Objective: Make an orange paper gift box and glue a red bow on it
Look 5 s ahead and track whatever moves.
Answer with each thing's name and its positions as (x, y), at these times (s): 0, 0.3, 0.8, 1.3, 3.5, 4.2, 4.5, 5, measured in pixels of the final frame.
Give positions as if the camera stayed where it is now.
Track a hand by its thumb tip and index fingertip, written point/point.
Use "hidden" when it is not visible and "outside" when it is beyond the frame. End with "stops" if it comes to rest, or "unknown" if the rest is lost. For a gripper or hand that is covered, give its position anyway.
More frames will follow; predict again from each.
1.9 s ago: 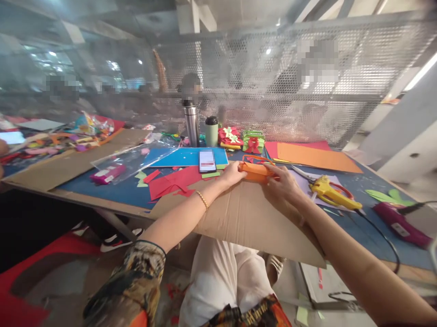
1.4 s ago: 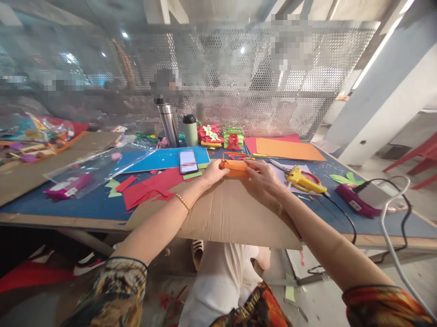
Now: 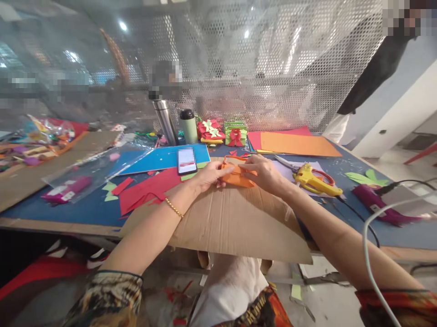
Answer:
orange paper box: (238, 175) (239, 168) (247, 160) stops
red paper bow: (149, 197) (149, 197) (149, 197) (149, 197) (188, 171) (251, 184) (258, 185) (242, 171)
left hand: (230, 166)/(229, 168) (227, 160)/(223, 160) (233, 153)/(231, 150) (230, 156)/(230, 150) (176, 164)/(174, 169) (239, 153)/(239, 163) (247, 176)/(242, 182) (234, 170)/(228, 171)
right hand: (235, 171)/(231, 172) (260, 141)/(253, 140) (260, 144)/(253, 142) (258, 154)/(253, 152) (237, 167)/(239, 175) (243, 163)/(244, 162) (242, 166)/(242, 164) (323, 143)/(315, 147)

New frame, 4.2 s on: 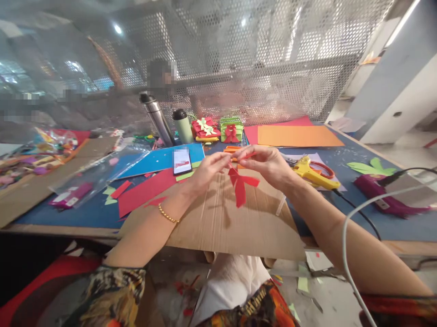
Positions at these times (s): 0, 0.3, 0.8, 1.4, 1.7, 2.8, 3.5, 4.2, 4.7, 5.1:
red paper bow: (240, 182) (247, 183) (235, 168) (230, 169) (231, 172) (230, 174) (218, 164) (212, 159) stops
red and yellow handled scissors: (315, 168) (315, 168) (315, 168) (315, 168) (315, 168) (300, 165) (277, 166) (244, 168) stops
yellow hot glue gun: (314, 175) (314, 175) (314, 175) (308, 172) (320, 169) (282, 179) stops
left hand: (228, 151)/(230, 160) (236, 174)/(234, 179) (227, 167)/(222, 168) (228, 168)/(224, 167) (229, 169)/(225, 169) (232, 172)/(228, 170) (220, 160)/(215, 160) (210, 151)/(204, 153) (212, 157)/(207, 159) (210, 154)/(209, 159)
right hand: (232, 161)/(234, 159) (230, 164)/(232, 161) (318, 134)/(311, 138) (300, 171)/(310, 171) (324, 166)/(325, 170) (298, 167)/(298, 162) unknown

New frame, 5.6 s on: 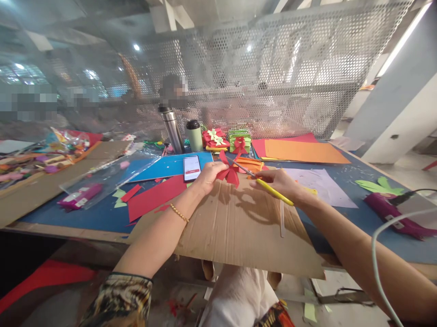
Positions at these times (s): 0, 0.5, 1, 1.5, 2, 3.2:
red paper bow: (229, 170) (228, 169) (228, 169) (228, 169) (228, 168) (236, 183)
left hand: (224, 164)/(219, 167) (224, 163)/(220, 165) (223, 163)/(223, 164) (224, 162)/(218, 166) (223, 162)/(221, 165) (235, 179)/(232, 174)

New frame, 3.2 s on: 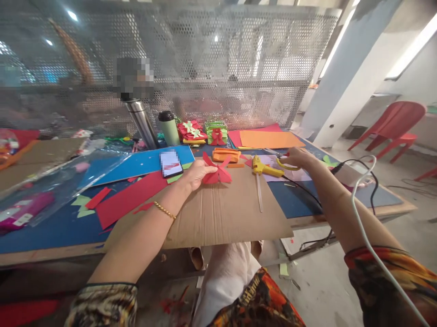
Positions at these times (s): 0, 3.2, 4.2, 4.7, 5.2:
red paper bow: (216, 173) (220, 191) stops
yellow hot glue gun: (265, 169) (241, 178) stops
left hand: (215, 168)/(212, 164) (203, 184)/(205, 182) stops

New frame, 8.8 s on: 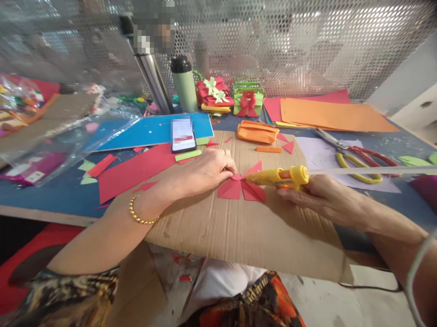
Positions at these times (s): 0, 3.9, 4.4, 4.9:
yellow hot glue gun: (281, 176) hidden hidden (306, 153)
left hand: (224, 170)/(230, 176) (229, 173)/(234, 178) (227, 173)/(231, 180) (228, 160)/(231, 166)

